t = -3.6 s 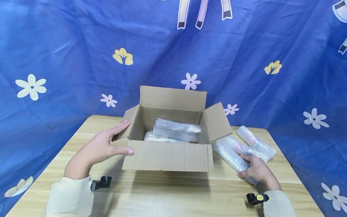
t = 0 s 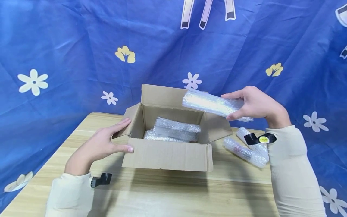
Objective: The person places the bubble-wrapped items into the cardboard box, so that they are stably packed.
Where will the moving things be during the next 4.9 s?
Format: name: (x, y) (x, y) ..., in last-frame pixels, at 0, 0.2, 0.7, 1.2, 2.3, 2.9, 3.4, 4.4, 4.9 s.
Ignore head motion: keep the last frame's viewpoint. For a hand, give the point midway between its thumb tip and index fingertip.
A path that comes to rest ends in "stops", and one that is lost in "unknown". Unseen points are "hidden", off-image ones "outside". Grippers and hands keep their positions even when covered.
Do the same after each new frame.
long bubble-wrapped item: (217, 106) (208, 106) (189, 114) (176, 123) (171, 132) (171, 134) (171, 139) stops
right hand: (215, 109) (208, 109) (187, 114) (173, 124) (166, 132) (167, 135) (167, 129) (195, 114) (216, 116)

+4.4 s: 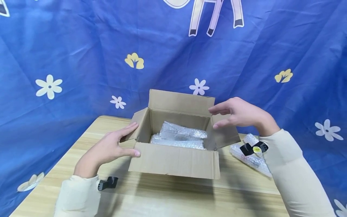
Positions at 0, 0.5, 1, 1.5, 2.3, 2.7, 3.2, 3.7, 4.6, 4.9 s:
bubble-wrapped pink and dark item: (252, 160) (252, 160) (252, 160) (252, 160) (252, 160) (252, 160) (252, 161) (253, 161) (265, 147) (266, 138)
right hand: (202, 120) (223, 123) (242, 130) (249, 141) (250, 156) (248, 161) (243, 163) (244, 162) (258, 146) (262, 141)

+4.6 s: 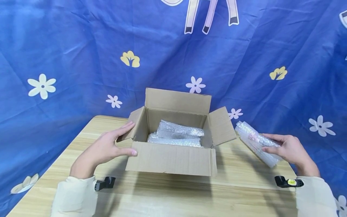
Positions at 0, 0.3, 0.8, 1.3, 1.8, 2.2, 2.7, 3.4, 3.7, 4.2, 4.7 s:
bubble-wrapped pink and dark item: (260, 143) (261, 135) (265, 128) (259, 120) (242, 112) (222, 110) (201, 112) (184, 123) (180, 128) (174, 133) (176, 143)
right hand: (254, 143) (258, 138) (261, 129) (255, 122) (238, 115) (219, 111) (196, 111) (178, 121) (173, 126) (168, 132) (171, 127)

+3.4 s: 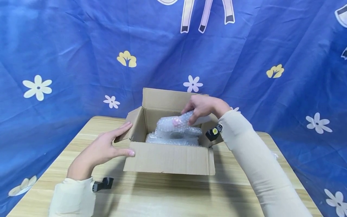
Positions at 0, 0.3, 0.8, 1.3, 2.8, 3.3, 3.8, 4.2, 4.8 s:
bubble-wrapped pink and dark item: (182, 122) (177, 127) (172, 133) (174, 142) stops
right hand: (176, 120) (171, 126) (166, 132) (169, 126) (214, 114) (234, 116) (240, 120) (243, 126) (247, 137)

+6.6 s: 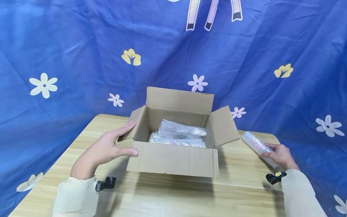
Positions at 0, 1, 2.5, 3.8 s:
bubble-wrapped pink item: (261, 150) (265, 142) (267, 116) (212, 101)
right hand: (254, 150) (259, 143) (265, 116) (210, 101)

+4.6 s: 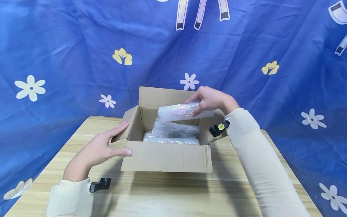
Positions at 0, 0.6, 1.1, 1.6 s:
bubble-wrapped pink item: (184, 112) (176, 124) (175, 130) (174, 131)
right hand: (180, 111) (170, 122) (169, 128) (170, 127)

